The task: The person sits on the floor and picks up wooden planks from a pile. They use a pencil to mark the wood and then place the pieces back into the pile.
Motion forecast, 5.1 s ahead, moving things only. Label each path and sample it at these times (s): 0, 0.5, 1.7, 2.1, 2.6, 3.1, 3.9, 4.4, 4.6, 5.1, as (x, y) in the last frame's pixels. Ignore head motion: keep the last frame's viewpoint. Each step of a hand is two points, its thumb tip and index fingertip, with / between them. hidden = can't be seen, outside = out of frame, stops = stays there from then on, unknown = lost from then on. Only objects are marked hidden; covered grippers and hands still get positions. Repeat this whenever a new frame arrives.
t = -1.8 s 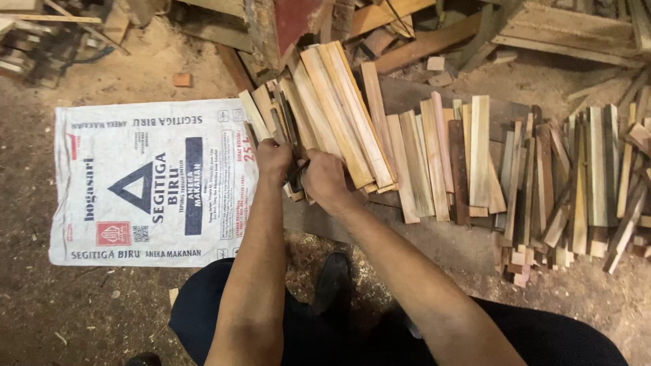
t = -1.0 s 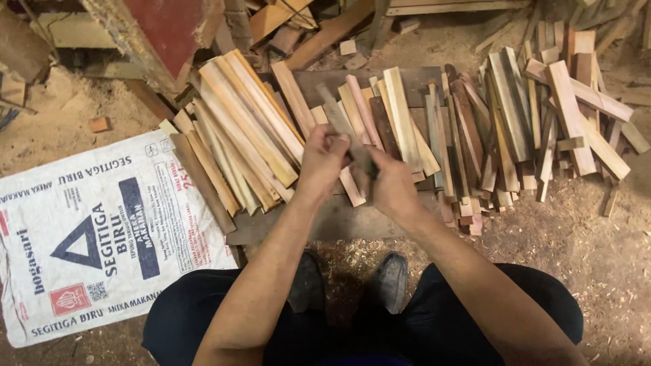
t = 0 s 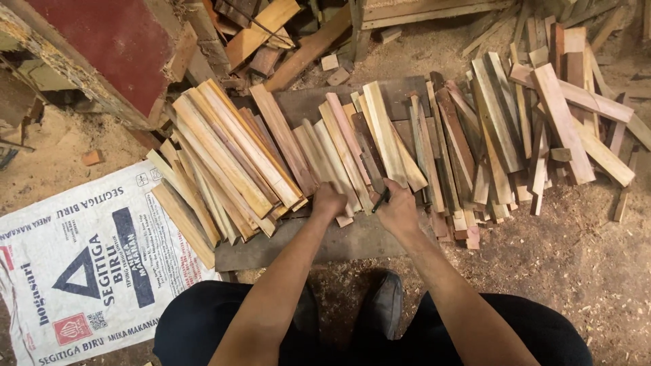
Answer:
dark green pencil: (380, 200) (409, 198) (411, 258) (424, 266) (440, 264) (488, 247) (481, 259) (505, 267) (526, 287) (524, 253)
flat gray template strip: (370, 165) (386, 152) (345, 201) (341, 195) (343, 203) (314, 201) (330, 212) (344, 215) (372, 223) (379, 228)
pale beige wooden plank: (327, 166) (320, 148) (331, 199) (339, 198) (338, 198) (310, 192) (323, 205) (339, 208) (365, 215) (372, 219)
left hand: (347, 202)/(341, 198) (353, 189)/(344, 165) (363, 228)/(359, 190) (385, 254)/(376, 235) (376, 248)/(375, 215) (318, 213)/(309, 171) (346, 230)/(337, 187) (360, 234)/(354, 191) (384, 252)/(384, 222) (384, 254)/(387, 230)
right hand: (368, 196)/(382, 183) (381, 183)/(395, 162) (383, 238)/(397, 202) (370, 221)/(348, 212) (382, 225)/(358, 230) (434, 220)/(417, 229) (423, 222)/(398, 225) (450, 209)/(441, 195) (441, 235)/(405, 222) (442, 200)/(418, 221)

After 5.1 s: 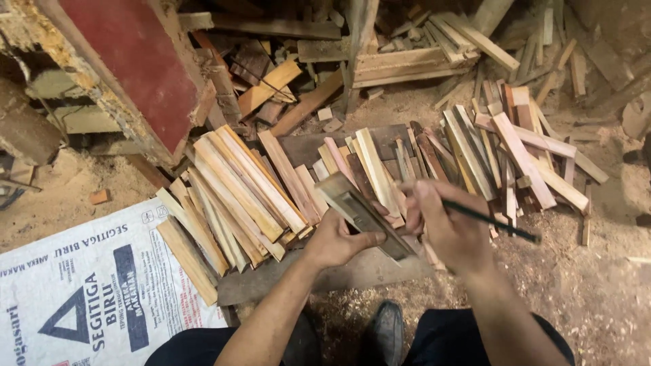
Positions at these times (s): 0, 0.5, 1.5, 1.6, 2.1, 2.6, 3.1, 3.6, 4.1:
dark green pencil: (476, 216) (446, 233) (345, 223) (314, 222) (222, 263) (234, 261) (323, 229) (341, 265) (361, 242)
flat gray template strip: (372, 221) (340, 203) (268, 211) (256, 209) (202, 236) (209, 233) (309, 194) (332, 225) (346, 214)
pale beige wooden plank: (366, 218) (333, 202) (301, 201) (273, 204) (199, 218) (209, 231) stops
left hand: (378, 241)/(379, 222) (355, 217)/(351, 189) (275, 188)/(266, 186) (263, 189)/(254, 189) (200, 216)/(194, 216) (202, 222)/(203, 221) (295, 185)/(284, 175) (297, 188)/(299, 181) (300, 189)/(301, 184)
right hand: (417, 183)/(402, 205) (404, 219)/(390, 223) (314, 215)/(315, 209) (284, 217)/(285, 211) (219, 254)/(218, 234) (226, 251)/(227, 238) (310, 224)/(313, 213) (339, 252)/(347, 241) (345, 242)/(354, 229)

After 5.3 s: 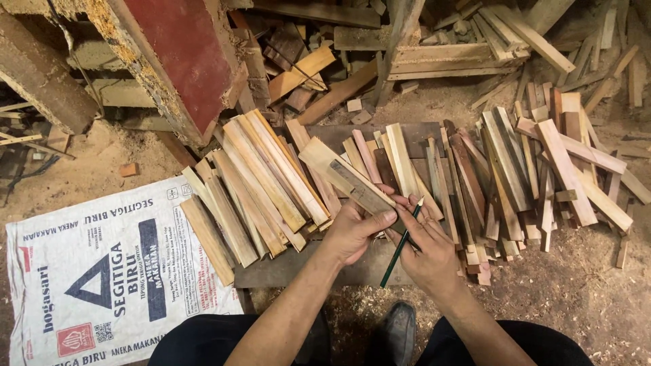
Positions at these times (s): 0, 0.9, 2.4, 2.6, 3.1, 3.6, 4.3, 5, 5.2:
dark green pencil: (402, 243) (406, 248) (475, 254) (467, 253) (469, 248) (456, 242) (481, 239) (474, 212) (424, 246)
flat gray template strip: (368, 191) (350, 188) (361, 196) (352, 191) (381, 208) (361, 198) (365, 203) (388, 216) (376, 208)
light tan wooden plank: (358, 190) (343, 186) (353, 192) (343, 181) (375, 202) (353, 191) (361, 196) (385, 203) (367, 205)
left hand: (396, 217)/(392, 190) (373, 202)/(366, 175) (382, 218)/(378, 191) (372, 212)/(369, 182) (398, 244)/(398, 217) (389, 224)/(386, 194) (387, 231)/(383, 199) (399, 248)/(387, 238) (394, 233)/(390, 210)
right hand: (389, 228)/(397, 209) (392, 229)/(405, 216) (432, 219)/(411, 229) (431, 220)/(410, 230) (432, 200)/(402, 199) (412, 210)/(395, 219) (452, 200)/(436, 195) (441, 172)/(430, 171) (394, 223)/(402, 202)

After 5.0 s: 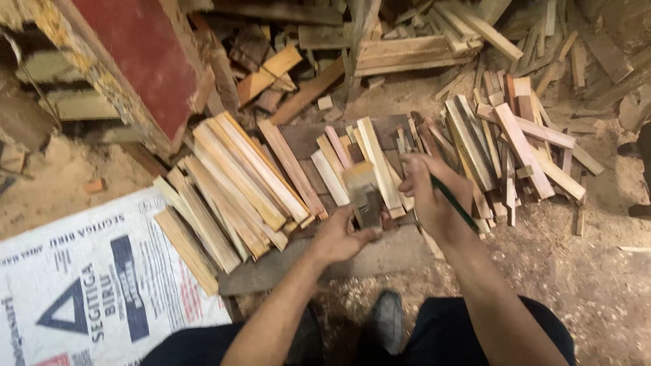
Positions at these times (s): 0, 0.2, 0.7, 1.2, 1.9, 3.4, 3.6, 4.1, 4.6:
dark green pencil: (446, 193) (402, 231) (364, 220) (252, 221) (264, 226) hidden (370, 225) (394, 221) (392, 219)
flat gray template strip: (367, 205) (354, 198) (311, 186) (193, 196) (209, 194) (317, 172) (327, 174) (353, 187) (363, 186)
light tan wooden plank: (363, 193) (346, 195) (323, 194) (226, 199) stops
whitish wooden plank: (330, 178) hidden hidden hidden hidden (339, 171) (335, 161) (334, 177) (338, 177)
left hand: (379, 235)/(368, 227) (374, 220)/(368, 199) (327, 199)/(318, 187) (198, 197)/(194, 196) (212, 190)/(210, 189) (317, 169)/(316, 170) (347, 173)/(337, 170) (360, 185)/(347, 166) (332, 176)/(336, 170)
right hand: (413, 157)/(402, 158) (373, 211)/(380, 191) (340, 206)/(338, 197) (241, 207)/(234, 202) (248, 215)/(247, 205) (364, 205)/(370, 188) (352, 226)/(366, 190) (360, 209)/(355, 206) (361, 209)/(369, 186)

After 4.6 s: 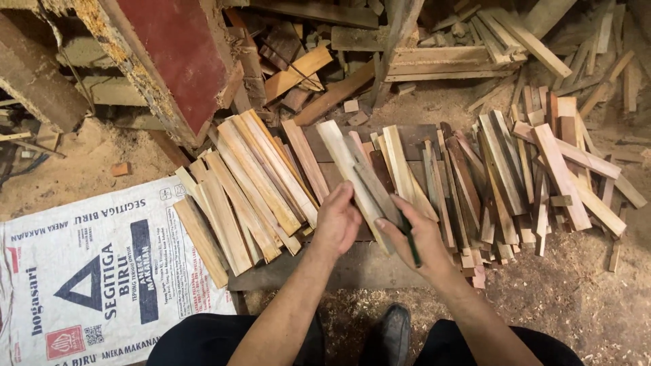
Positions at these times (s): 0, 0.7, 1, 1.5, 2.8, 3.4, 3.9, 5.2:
dark green pencil: (408, 234) (408, 240) (414, 234) (429, 231) (440, 224) (466, 232) (491, 244) (419, 243)
flat gray template strip: (380, 197) (360, 190) (359, 190) (355, 184) (362, 194) (372, 201) (351, 187) (369, 215)
whitish wooden plank: (356, 187) (355, 186) (349, 183) (345, 178) (354, 187) (364, 195) (343, 180) (361, 201)
left hand: (349, 185)/(353, 178) (374, 202)/(362, 171) (363, 192)/(351, 164) (352, 185)/(341, 158) (382, 213)/(374, 183) (386, 212)/(378, 179) (347, 187)/(337, 159) (380, 211)/(370, 185)
right hand: (376, 221)/(387, 197) (388, 222)/(393, 206) (388, 220)/(402, 200) (404, 214)/(413, 198) (396, 192)/(383, 204) (419, 197)/(402, 203) (450, 210)/(429, 217) (390, 224)/(390, 217)

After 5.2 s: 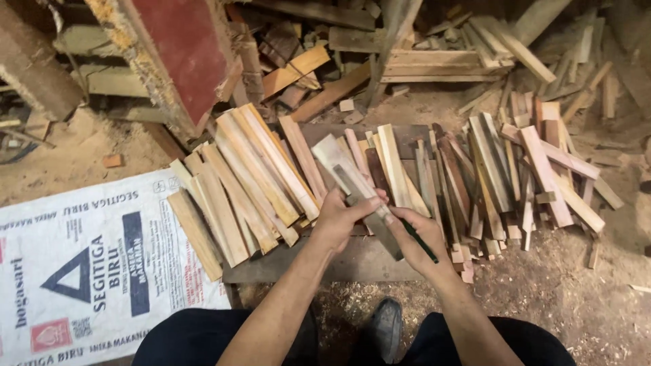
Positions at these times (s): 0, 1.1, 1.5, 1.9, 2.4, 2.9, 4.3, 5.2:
dark green pencil: (415, 237) (249, 232) (282, 247) (386, 212) (396, 219) (438, 220) (417, 231) (442, 208)
flat gray template strip: (367, 209) (238, 228) (251, 195) (379, 169) (385, 188) (401, 173) (398, 185) (441, 153)
whitish wooden plank: (359, 196) (227, 203) (229, 214) stops
yellowish-brown wooden plank: (351, 168) (351, 168) (351, 168) (351, 168) (351, 168) (369, 166) (364, 198) (364, 190)
left hand: (378, 205)/(368, 180) (237, 204)/(238, 203) (244, 172)/(248, 173) (348, 180)/(342, 174) (366, 192)/(361, 189) (361, 170)/(356, 162) (372, 198)/(361, 185) (380, 208)/(395, 216)
right hand: (386, 219)/(387, 212) (255, 230)/(249, 207) (260, 238)/(274, 214) (377, 202)/(386, 197) (398, 214)/(403, 200) (408, 222)/(407, 207) (399, 216)/(414, 199) (433, 191)/(450, 181)

